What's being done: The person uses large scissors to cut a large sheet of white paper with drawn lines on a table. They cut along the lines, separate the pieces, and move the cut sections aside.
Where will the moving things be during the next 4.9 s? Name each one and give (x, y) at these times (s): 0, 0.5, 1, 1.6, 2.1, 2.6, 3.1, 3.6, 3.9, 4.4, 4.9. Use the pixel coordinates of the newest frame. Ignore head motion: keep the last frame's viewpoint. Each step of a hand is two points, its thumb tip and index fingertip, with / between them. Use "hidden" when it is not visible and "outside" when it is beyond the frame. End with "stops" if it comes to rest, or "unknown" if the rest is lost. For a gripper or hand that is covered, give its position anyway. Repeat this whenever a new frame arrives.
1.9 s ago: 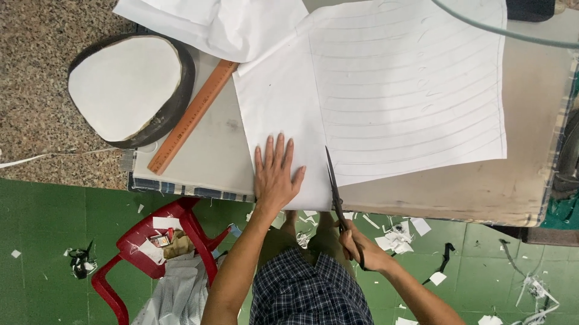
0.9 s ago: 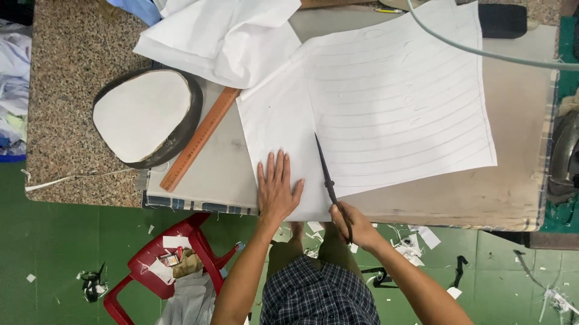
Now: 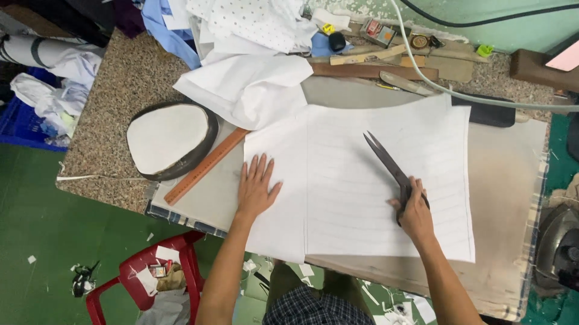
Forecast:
large black scissors: (401, 179) (389, 220) (364, 238) (326, 304) (305, 258) (300, 244) (303, 241) (301, 220) (299, 218) (300, 214) (298, 204)
white sheet with drawn lines: (387, 181) (390, 215) (388, 212) (384, 212) (380, 213) stops
large plain white offcut: (267, 126) (260, 135) (260, 136) stops
left hand: (282, 184)/(274, 161) (280, 209)/(272, 185) (295, 165)/(290, 142) (289, 202)/(287, 177) (286, 199)/(283, 175) stops
right hand: (389, 199)/(413, 181) (376, 245)/(401, 224) (346, 268)/(366, 256) outside/(329, 322) (303, 285)/(295, 279) (294, 271)/(289, 267) (299, 266)/(294, 269) (299, 238)/(292, 247) (295, 236)/(288, 247) (297, 231)/(290, 240) (295, 219)/(289, 234)

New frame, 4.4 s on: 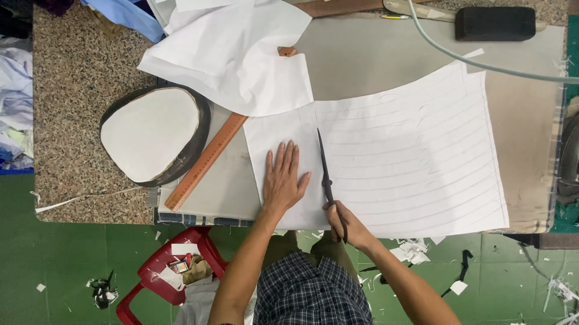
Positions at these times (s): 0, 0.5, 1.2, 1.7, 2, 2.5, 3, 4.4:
large black scissors: (327, 184) (325, 175) (367, 185) (383, 144) (368, 129) (355, 125) (346, 156) (284, 155)
large plain white offcut: (264, 114) (264, 114) (268, 110) (266, 94) (260, 87) stops
left hand: (311, 172)/(298, 146) (310, 172)/(298, 146) (308, 172)/(297, 149) (292, 104)/(291, 110) (286, 104)/(285, 112) (286, 104)/(285, 105) (287, 89)/(277, 90) (288, 89)/(277, 97)
right hand: (331, 204)/(322, 214) (327, 193)/(321, 208) (377, 208)/(369, 213) (407, 161)/(402, 164) (394, 138)/(392, 147) (377, 137)/(390, 141) (362, 174)/(352, 184) (275, 172)/(268, 182)

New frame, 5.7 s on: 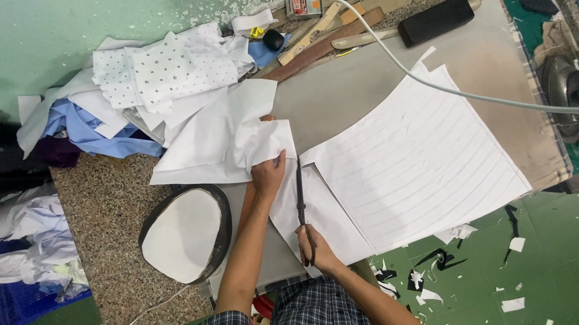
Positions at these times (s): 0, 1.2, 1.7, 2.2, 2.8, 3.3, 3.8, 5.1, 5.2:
large black scissors: (301, 208) (306, 204) (332, 206) (494, 148) (512, 162) (500, 134) (508, 120) (444, 115) (444, 115)
white sheet with drawn lines: (419, 162) (419, 162) (419, 162) (420, 167) (396, 192) (397, 189) (416, 155) (430, 149) (430, 149)
large plain white offcut: (258, 158) (257, 159) (258, 157) (272, 167) (272, 167) (272, 167) (272, 167) (256, 156) (269, 132)
left hand: (283, 150)/(275, 152) (283, 150)/(275, 152) (283, 149)/(276, 164) (327, 170)/(313, 162) (390, 202)/(373, 178) (393, 204)/(374, 179) (403, 135)/(382, 111) (261, 131)/(258, 137) (289, 112)/(282, 113)
right hand: (299, 228)/(294, 237) (303, 223)/(304, 236) (327, 231)/(328, 237) (476, 176)/(474, 175) (511, 190)/(499, 192) (501, 162)/(494, 162) (505, 156)/(506, 139) (476, 182)/(478, 173) (485, 179)/(488, 167)

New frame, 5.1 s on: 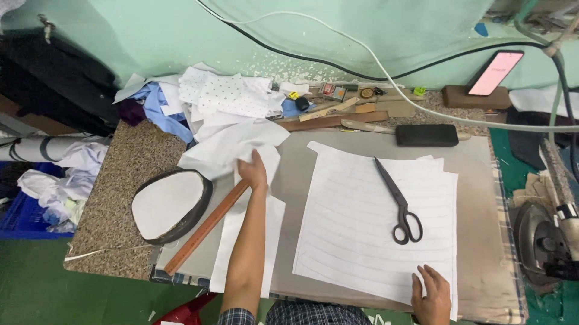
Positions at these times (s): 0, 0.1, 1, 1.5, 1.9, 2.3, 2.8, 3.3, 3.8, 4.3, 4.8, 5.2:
large plain white offcut: (244, 167) (255, 148) (367, 231) (297, 196) (308, 225) (302, 227) (205, 243) (262, 204) (326, 280) (336, 316) outside outside
left hand: (257, 152)/(254, 158) (277, 143)/(274, 143) (322, 243)/(310, 225) (201, 186)/(215, 172) (213, 217)/(226, 210) (262, 236)/(261, 234) (201, 249)/(189, 248) (266, 235)/(266, 232) (329, 300)/(315, 273) (341, 320)/(328, 285) outside outside
right hand: (414, 277)/(418, 268) (420, 274)/(425, 264) (345, 258)/(357, 240) (376, 239)/(373, 220) (344, 284)/(355, 281) (309, 242)/(314, 222) (323, 222)/(331, 204) (312, 290)/(322, 259) (343, 299)/(335, 269) (332, 311)/(319, 292) outside outside

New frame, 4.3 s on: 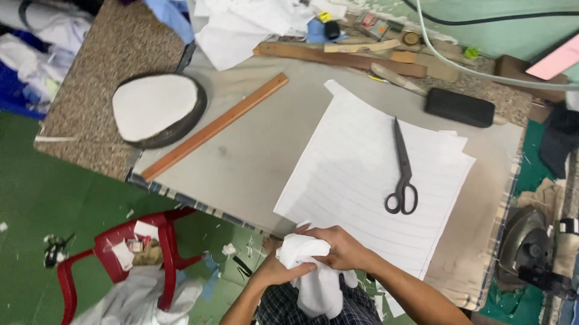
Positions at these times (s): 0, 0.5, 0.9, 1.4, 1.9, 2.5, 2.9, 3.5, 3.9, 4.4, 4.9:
large black scissors: (404, 170) (404, 170) (404, 170) (404, 170) (404, 170) (404, 170) (404, 170) (407, 169) (420, 180) (433, 186) (426, 193)
white sheet with drawn lines: (375, 185) (375, 185) (375, 185) (375, 185) (375, 185) (375, 185) (375, 185) (372, 184) (343, 172) (309, 156) (310, 157)
large plain white offcut: (309, 264) (156, 297) (260, 322) (282, 296) (349, 262) hidden hidden hidden hidden hidden hidden
small white paper scrap: hidden hidden hidden hidden hidden hidden hidden hidden (454, 131) (454, 131) (443, 145)
left hand: (312, 266)/(308, 232) (156, 320)/(162, 310) outside/(260, 322) (274, 324)/(269, 309) (282, 319)/(274, 303) (270, 294)/(263, 280) (271, 272)/(263, 257) (368, 210)/(352, 182) (322, 186)/(321, 157) (313, 175)/(305, 151) (316, 176)/(308, 152)
right hand: (306, 258)/(298, 237) (281, 302)/(276, 274) outside outside/(308, 324) outside (317, 284)/(319, 273) (338, 292)/(336, 286) (398, 205)/(406, 186) (405, 209)/(414, 202) (439, 193)/(410, 201) (403, 212)/(400, 211)

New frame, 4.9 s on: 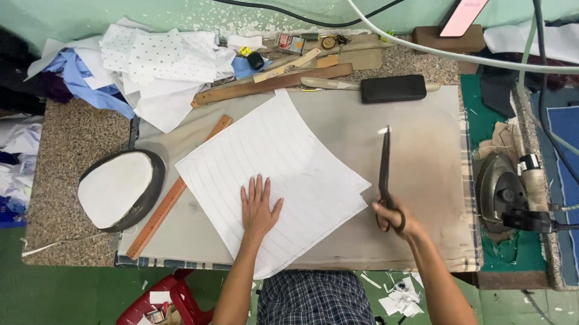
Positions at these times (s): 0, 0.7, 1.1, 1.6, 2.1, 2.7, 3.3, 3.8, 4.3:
large black scissors: (385, 181) (313, 224) (302, 224) (205, 292) (300, 191) (314, 185) (318, 184) (315, 183) (323, 182)
white sheet with drawn lines: (271, 183) (274, 182) (273, 182) (272, 180) (267, 189) (267, 189) (267, 189) (268, 190) (269, 201)
orange wooden ruler: (177, 188) (177, 188) (177, 188) (177, 188) (183, 193) (213, 173) (249, 105) stops
small white paper scrap: (383, 131) (289, 181) (274, 185) (119, 281) hidden hidden hidden hidden hidden
left hand: (283, 198)/(269, 179) (280, 199)/(267, 178) (280, 199)/(267, 180) (279, 199)/(266, 180) (186, 209)/(169, 205) (206, 194)/(200, 185) (130, 201)/(189, 150) (264, 196)/(243, 177) (269, 219)/(250, 203)
right hand: (372, 204)/(372, 203) (314, 256)/(321, 251) (304, 258)/(313, 253) (235, 318)/(242, 291) (297, 222)/(318, 210) (300, 211)/(325, 201) (303, 209)/(327, 201) (303, 213)/(325, 202) (330, 213)/(340, 200)

